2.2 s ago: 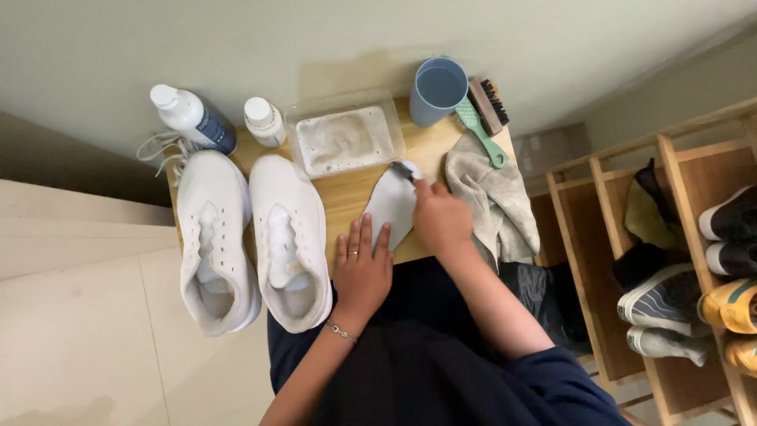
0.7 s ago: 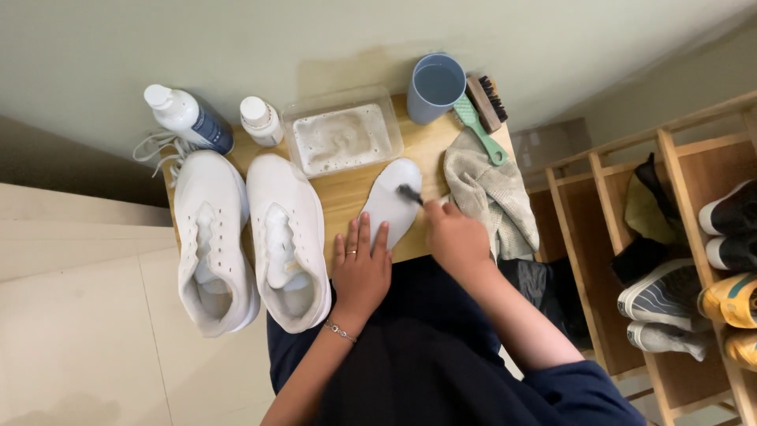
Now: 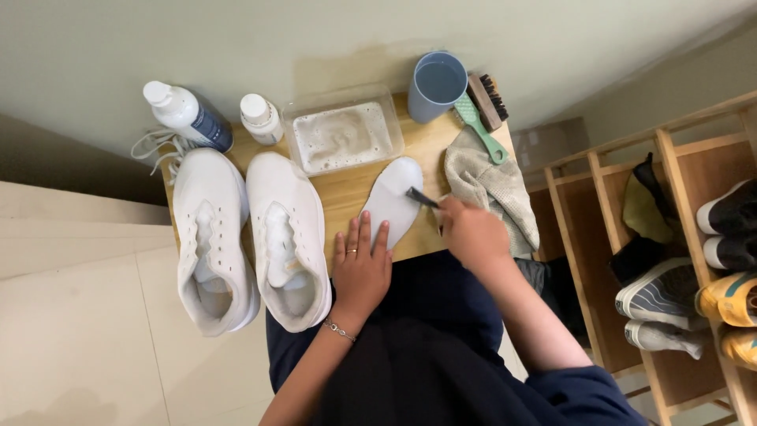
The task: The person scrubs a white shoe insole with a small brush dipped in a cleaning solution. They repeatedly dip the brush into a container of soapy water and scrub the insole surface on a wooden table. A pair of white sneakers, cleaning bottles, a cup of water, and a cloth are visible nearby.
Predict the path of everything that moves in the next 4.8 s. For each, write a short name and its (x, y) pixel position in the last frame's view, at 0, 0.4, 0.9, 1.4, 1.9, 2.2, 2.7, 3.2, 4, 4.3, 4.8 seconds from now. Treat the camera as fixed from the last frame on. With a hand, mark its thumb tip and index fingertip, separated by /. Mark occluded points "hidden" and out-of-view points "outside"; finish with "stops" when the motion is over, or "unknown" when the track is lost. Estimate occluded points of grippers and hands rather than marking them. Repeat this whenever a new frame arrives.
small black toothbrush: (434, 205) (415, 211) (409, 212) (403, 205) (404, 212) (411, 142) (375, 138) (346, 164) (328, 123) (325, 130) (334, 154)
right hand: (445, 218)/(445, 210) (425, 228)/(423, 217) (418, 224)/(417, 217) (416, 220)/(411, 211) (415, 223)/(411, 213) (428, 161)/(415, 140) (388, 155)/(378, 139) (360, 166)/(354, 162) (341, 127)/(333, 120) (343, 128)/(332, 127) (344, 148)/(339, 149)

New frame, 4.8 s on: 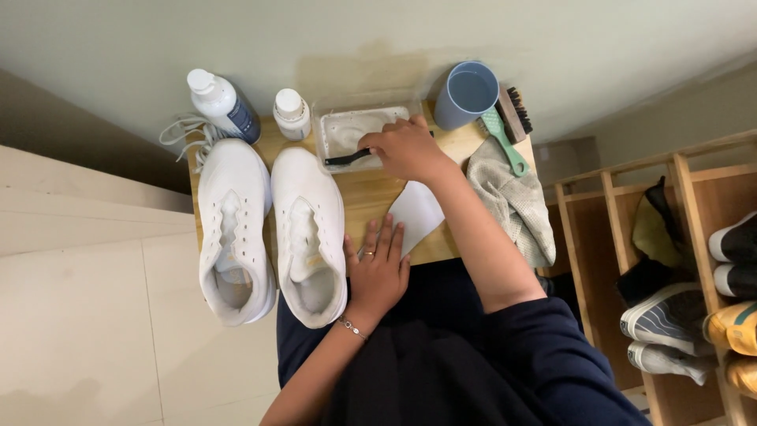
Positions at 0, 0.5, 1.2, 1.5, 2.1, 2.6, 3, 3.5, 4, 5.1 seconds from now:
small black toothbrush: (361, 154) (385, 140) (442, 210) (449, 211) (426, 201) (429, 212) (429, 204) (432, 199) (428, 197) (444, 220)
right hand: (372, 148)/(365, 150) (403, 139)/(391, 133) (450, 230)/(448, 215) (461, 227)/(455, 215) (440, 222)/(431, 203) (442, 232)/(435, 218) (440, 228)/(434, 209) (442, 222)/(438, 203) (441, 220)/(436, 200) (456, 233)/(455, 225)

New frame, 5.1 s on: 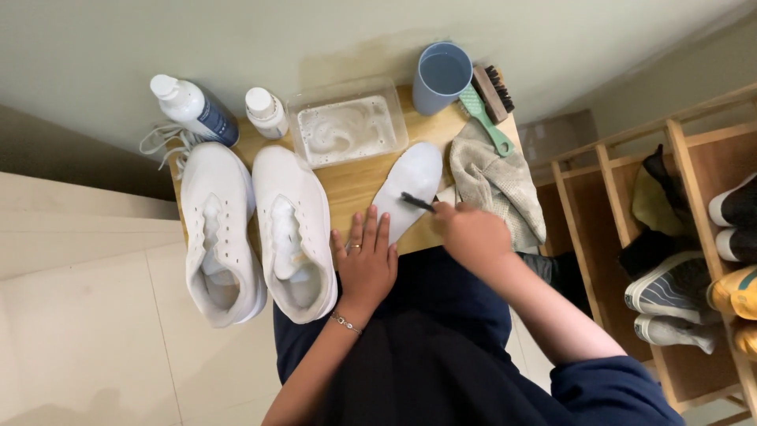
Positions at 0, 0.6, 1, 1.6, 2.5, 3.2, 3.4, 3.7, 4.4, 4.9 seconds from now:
small black toothbrush: (428, 207) (455, 163) (399, 118) (390, 143) (448, 199) (431, 218) (442, 203) (423, 220) (435, 182) (432, 176)
right hand: (441, 220)/(440, 212) (466, 183)/(461, 163) (420, 138)/(413, 121) (415, 150)/(405, 143) (461, 221)/(459, 208) (451, 246)/(442, 227) (458, 223)/(458, 216) (446, 249)/(434, 227) (450, 206)/(446, 189) (445, 198)/(440, 180)

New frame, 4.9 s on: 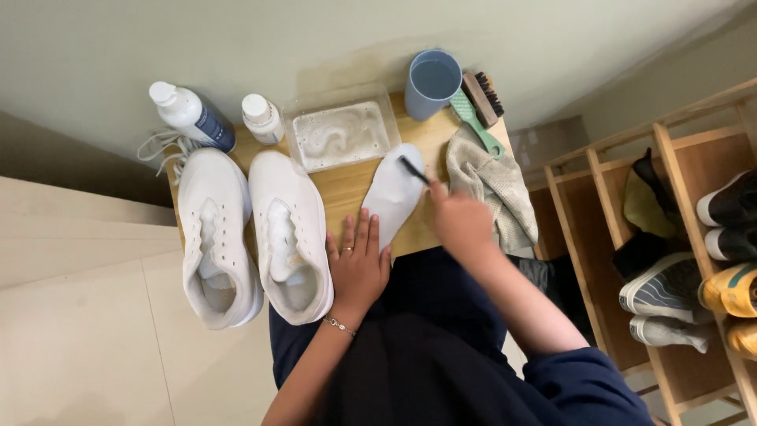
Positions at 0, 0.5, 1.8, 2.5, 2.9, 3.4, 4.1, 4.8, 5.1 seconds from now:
small black toothbrush: (425, 179) (418, 179) (421, 175) (405, 205) (421, 187) (415, 183) (419, 203) (421, 198) (431, 211)
right hand: (438, 200)/(433, 182) (434, 208)/(427, 189) (431, 193)/(437, 188) (427, 226)/(417, 210) (434, 208)/(430, 195) (430, 210)/(424, 193) (434, 226)/(431, 207) (437, 222)/(429, 205) (448, 229)/(446, 219)

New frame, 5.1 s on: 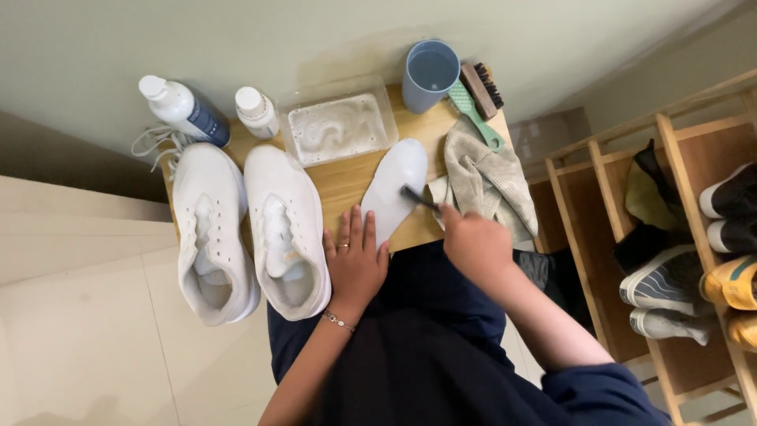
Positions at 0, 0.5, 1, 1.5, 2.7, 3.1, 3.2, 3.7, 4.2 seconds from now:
small black toothbrush: (429, 205) (434, 201) (425, 200) (490, 183) (413, 162) (365, 124) (342, 134) (337, 147) (397, 165)
left hand: (388, 241)/(372, 212) (387, 240)/(371, 211) (387, 239)/(370, 212) (386, 240)/(368, 212) (385, 245)/(366, 214) (391, 257)/(379, 228) (393, 256)/(382, 229) (387, 265)/(381, 227) (384, 265)/(386, 229)
right hand: (447, 223)/(445, 213) (451, 226)/(445, 211) (440, 224)/(438, 207) (459, 216)/(524, 178) (433, 189)/(432, 170) (379, 142)/(376, 128) (360, 149)/(355, 138) (358, 138)/(353, 138) (422, 169)/(413, 166)

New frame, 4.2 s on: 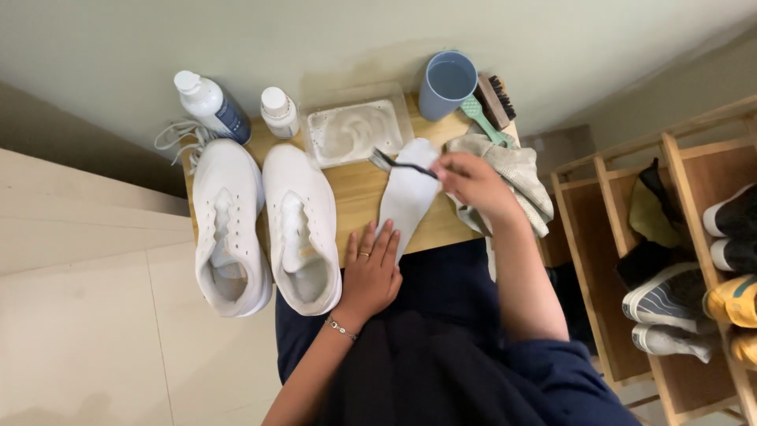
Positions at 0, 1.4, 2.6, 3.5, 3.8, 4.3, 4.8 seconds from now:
small black toothbrush: (413, 168) (439, 216) (443, 198) (432, 191) (418, 212) (426, 220) (451, 204)
right hand: (437, 173)/(429, 170) (453, 239)/(452, 233) (456, 220)/(454, 208) (443, 212)/(440, 199) (441, 231)/(431, 221) (450, 237)/(445, 230) (466, 221)/(465, 214)

